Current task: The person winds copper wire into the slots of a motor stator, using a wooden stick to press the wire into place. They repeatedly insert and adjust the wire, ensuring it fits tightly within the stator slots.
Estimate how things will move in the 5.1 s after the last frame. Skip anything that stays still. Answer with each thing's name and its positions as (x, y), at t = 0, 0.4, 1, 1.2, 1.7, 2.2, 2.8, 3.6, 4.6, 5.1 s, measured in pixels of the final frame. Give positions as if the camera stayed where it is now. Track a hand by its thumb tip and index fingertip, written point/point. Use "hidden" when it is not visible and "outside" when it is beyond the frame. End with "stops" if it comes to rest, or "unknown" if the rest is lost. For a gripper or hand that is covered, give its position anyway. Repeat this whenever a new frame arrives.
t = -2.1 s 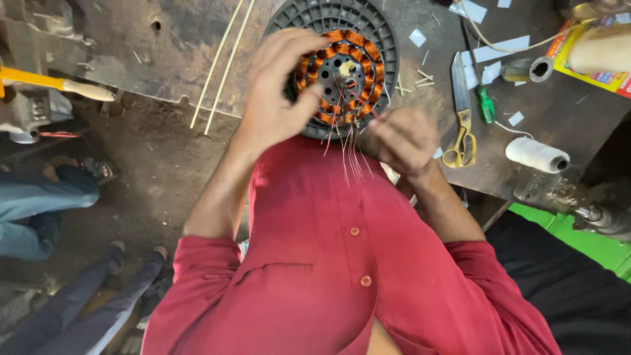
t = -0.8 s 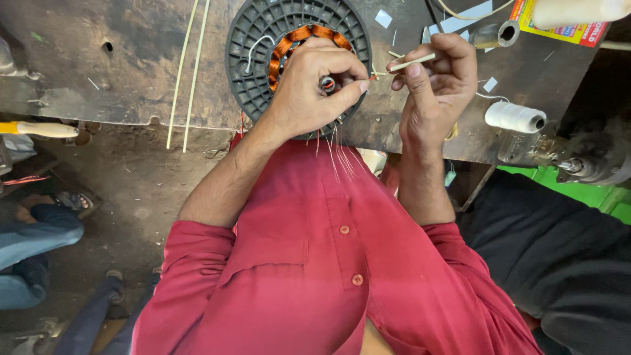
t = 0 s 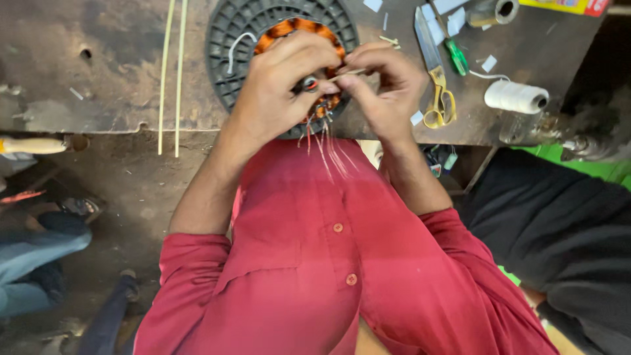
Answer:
short cream insulating sleeve: (347, 75) (327, 76) (314, 89) (310, 94) (317, 93) (303, 86) hidden hidden hidden hidden
short cream insulating sleeve: hidden hidden hidden (398, 31) hidden hidden hidden (376, 70) (412, 111) (397, 35)
left hand: (332, 88)/(331, 63) (310, 81)/(327, 64) (289, 124)/(294, 115) (298, 104)/(298, 98) (312, 111)/(307, 103) (321, 125)/(316, 113) (319, 124)/(303, 94) (331, 88)/(328, 67) (343, 66)/(343, 53) (346, 73)/(343, 68)
right hand: (342, 80)/(353, 65) (412, 38)/(409, 38) (365, 48)/(371, 42) (390, 39)/(400, 12) (338, 108)/(334, 95) (334, 104)/(315, 95) (339, 76)/(337, 68) (355, 64)/(364, 53) (430, 112)/(401, 105) (396, 40)/(416, 16)

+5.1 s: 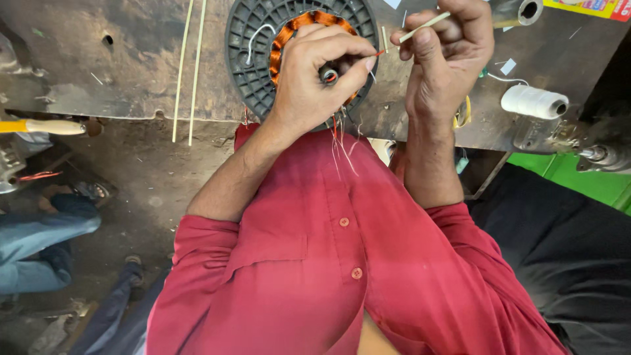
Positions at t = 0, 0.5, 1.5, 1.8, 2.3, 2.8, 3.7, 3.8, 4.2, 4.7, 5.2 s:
copper-wound motor stator with lead wires: (315, 59) (312, 59) (311, 58) (309, 59) (325, 60) (338, 57) (326, 50) (324, 50) (319, 48) (317, 48) (320, 53)
short cream insulating sleeve: (425, 27) (425, 33) (404, 45) (383, 54) (370, 60) (347, 80) stops
short cream insulating sleeve: hidden hidden hidden hidden hidden (414, 43) (492, 43) (546, 288) (544, 264) (540, 231) (360, 92)
left hand: (370, 63)/(368, 58) (368, 66)/(370, 60) (369, 63)/(369, 56) (369, 78)/(356, 51) (343, 71)/(351, 55) (329, 85)/(342, 54) (319, 116)/(328, 101) (320, 117)/(325, 100) (329, 100)/(332, 96) (337, 103)/(344, 91) (339, 108)/(341, 98)
right hand: (423, 32)/(446, 8) (420, 34)/(449, 5) (402, 45)/(419, 29) (378, 53)/(386, 48) (369, 72)/(375, 58) (416, 51)/(423, 37) (477, 44)/(481, 49) (517, 192)/(507, 199) (523, 199)/(524, 208) (525, 154)/(530, 153) (354, 114)/(356, 100)

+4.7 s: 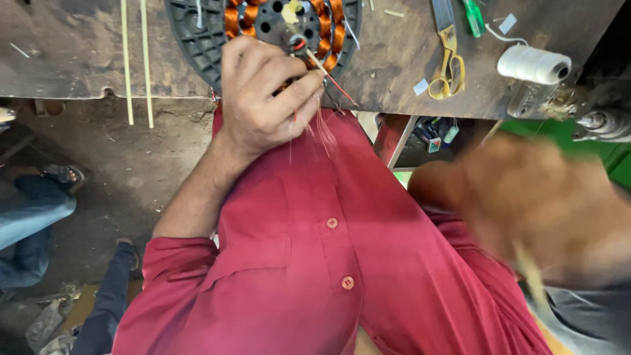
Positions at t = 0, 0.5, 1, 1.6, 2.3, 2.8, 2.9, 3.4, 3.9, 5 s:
copper-wound motor stator with lead wires: (284, 20) (287, 26) (293, 22) (296, 18) (294, 37) (293, 30) (291, 30) (291, 30) (289, 26) (293, 32)
short cream insulating sleeve: (530, 276) (339, 77) outside outside outside outside outside outside (384, 14) (365, 24)
left hand: (312, 88)/(318, 77) (315, 94)/(315, 84) (334, 138)/(351, 125) (327, 58)/outside (355, 36)/(355, 29) (354, 35)/(350, 31) (354, 35)/(350, 30) (355, 41)/(355, 34) (358, 40)/(355, 36) (341, 50)/(333, 21)
right hand: (525, 179)/(531, 181) (332, 100)/(333, 87) (359, 9)/(358, 0) (365, 4)/outside outside outside outside outside (393, 9)/outside (366, 22)/(377, 12)

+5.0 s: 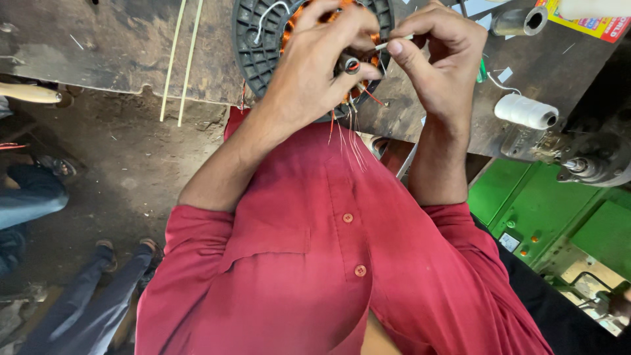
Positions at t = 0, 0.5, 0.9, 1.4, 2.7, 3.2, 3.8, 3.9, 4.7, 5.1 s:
copper-wound motor stator with lead wires: (330, 44) (333, 48) (336, 50) (346, 35) (342, 36) (338, 36) (337, 34) (338, 35) (340, 39) (343, 39)
short cream insulating sleeve: (393, 41) (375, 51) (368, 56) (355, 73) (355, 73) hidden hidden hidden hidden hidden
short cream insulating sleeve: hidden hidden (416, 47) (418, 50) hidden hidden (390, 66) (389, 68) (374, 67) (364, 74)
left hand: (368, 64)/(366, 38) (350, 63)/(369, 37) (336, 68)/(352, 48) (326, 77)/(332, 65) (355, 72)/(350, 65) (368, 89)/(370, 76) (369, 89)/(367, 80) (368, 87)/(367, 81) (362, 77)/(357, 67) (340, 82)/(341, 68)
right hand: (388, 45)/(398, 38) (375, 56)/(382, 47) (422, 71)/(427, 76) (420, 43)/(426, 41) (418, 10)/outside (439, 80)/(459, 55) (395, 72)/(401, 49) (394, 76)/(401, 53) (372, 69)/(383, 51) (366, 91)/(378, 86)

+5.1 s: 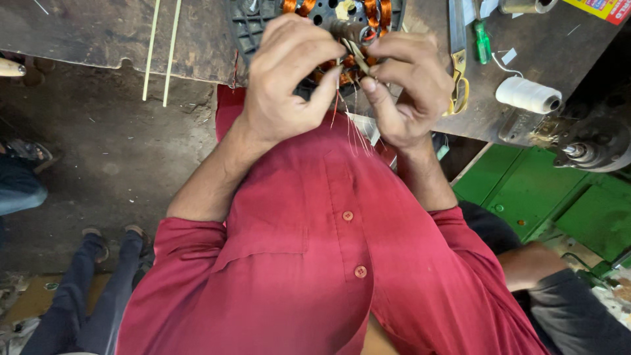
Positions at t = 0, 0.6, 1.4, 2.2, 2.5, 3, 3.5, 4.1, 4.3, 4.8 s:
copper-wound motor stator with lead wires: (337, 20) (337, 25) (335, 25) (337, 31) (421, 0) outside outside outside outside outside
left hand: (333, 68)/(334, 53) (341, 126)/(360, 72) (351, 120)/(360, 67) (324, 102)/(343, 85) (391, 59)/(404, 40) (379, 59)/(397, 27) (377, 58)/(378, 52) (383, 59)/(386, 48) (379, 57)/(382, 47) (378, 49)/(379, 41)
right hand: (361, 79)/(375, 74) (448, 82)/(446, 75) (374, 77)/(383, 77) (370, 74)/(367, 65) (415, 50)/(412, 40) (396, 58)/(393, 56) (395, 55)/(390, 56) (384, 62)/(386, 54) (379, 58)/(382, 53) (378, 64)/(383, 47)

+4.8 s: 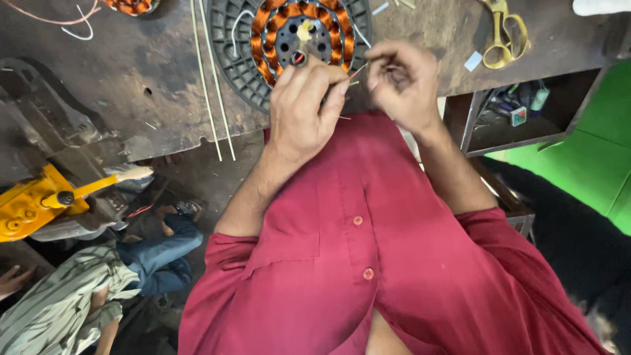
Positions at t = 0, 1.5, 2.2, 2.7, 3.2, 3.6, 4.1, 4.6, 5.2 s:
copper-wound motor stator with lead wires: (302, 41) (304, 40) (301, 45) (302, 41) (303, 43) (302, 40) (301, 40) (290, 34) outside
left hand: (345, 83)/(341, 77) (354, 95)/(352, 86) (348, 103)/(348, 92) (348, 111)/(348, 102) (334, 104)/(336, 92) (339, 96)/(331, 87) (336, 106)/(332, 97) (330, 108)/(325, 89) (348, 69)/(362, 40)
right hand: (376, 75)/(374, 58) (369, 74)/(376, 78) (359, 89)/(357, 86) (364, 95)/(358, 89) (370, 108)/(380, 93) (353, 102)/(358, 93) (353, 90)/(360, 88) (354, 97)/(351, 81) (378, 79)/(382, 63)

